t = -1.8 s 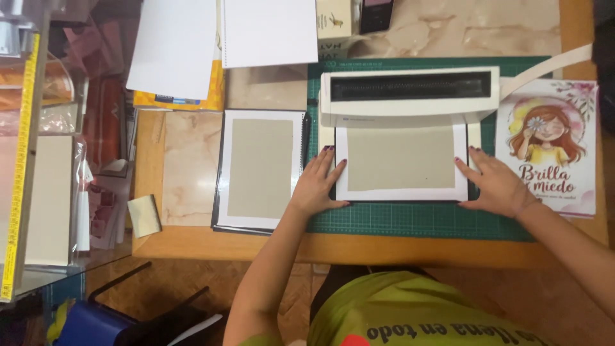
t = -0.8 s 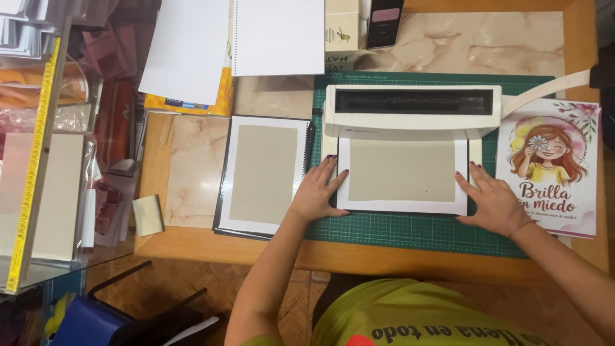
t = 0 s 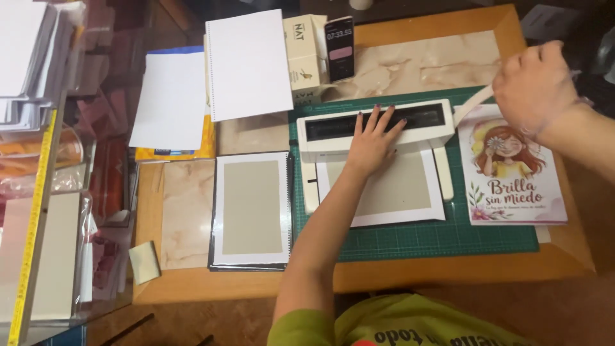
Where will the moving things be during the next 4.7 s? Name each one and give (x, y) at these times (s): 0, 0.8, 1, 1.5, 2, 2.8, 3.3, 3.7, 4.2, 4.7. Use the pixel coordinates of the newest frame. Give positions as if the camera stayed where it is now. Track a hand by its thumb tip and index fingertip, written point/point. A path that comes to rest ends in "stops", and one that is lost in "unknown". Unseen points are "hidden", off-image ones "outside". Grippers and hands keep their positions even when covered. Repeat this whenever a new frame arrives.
white binding machine lever with black handle: (488, 92) (486, 113) (488, 127) (492, 138) (501, 153) (492, 175) (488, 175) (488, 180) (485, 180) (482, 177)
left hand: (394, 151)/(404, 122) (399, 142)/(402, 106) (407, 142)/(401, 105) (410, 141)/(401, 100) (409, 142)/(399, 100) (412, 144)/(403, 102) (413, 142)/(404, 100) (413, 143)/(405, 101) (413, 143)/(403, 104) (413, 141)/(399, 110)
right hand: (502, 90)/(502, 77) (492, 133)/(479, 130) (501, 161)/(524, 160) (491, 192)/(516, 182) (492, 222)/(512, 215) (487, 234)/(486, 242) (483, 240)/(479, 242) (474, 228)/(478, 239) (475, 225)/(478, 238) (468, 221)/(474, 236)

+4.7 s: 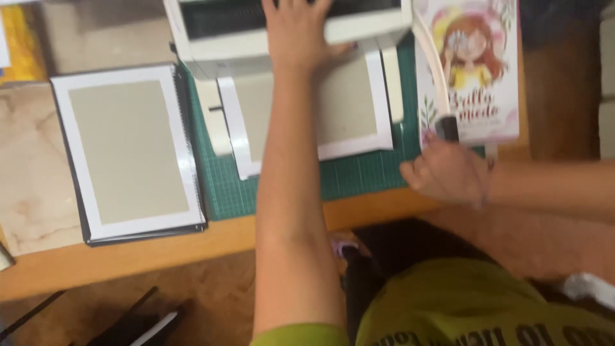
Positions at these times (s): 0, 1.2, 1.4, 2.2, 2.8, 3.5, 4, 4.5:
black notebook cover with grey and white inner side: (319, 111) (319, 111) (319, 111) (303, 107) (302, 122) (312, 137) (180, 76) (125, 149)
white binding machine lever with black handle: (441, 96) outside outside outside stops
left hand: (357, 46)/outside (349, 48)/outside (348, 48)/outside (271, 144)/(255, 99) (266, 149)/(244, 102) (274, 195)/(294, 168) (122, 153)/(95, 129) (111, 172)/(68, 158)
right hand: (420, 155)/(426, 174) outside outside (371, 108)/(395, 108) (367, 141)/(371, 145) (396, 129)/(391, 117) (243, 126)/(247, 99) (189, 169)/(203, 166)

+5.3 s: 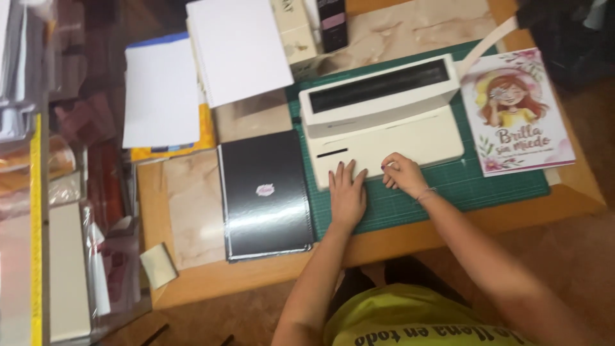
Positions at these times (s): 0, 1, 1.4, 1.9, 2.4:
left hand: (360, 188)/(364, 171) (379, 172)/(373, 153) (379, 169)/(374, 151) (356, 140)/(340, 125) (418, 130)/(396, 105)
right hand: (383, 169)/(381, 165) (402, 148)/(399, 145) (399, 149)/(394, 134) (428, 123)/(428, 103) (446, 106)/(436, 84)

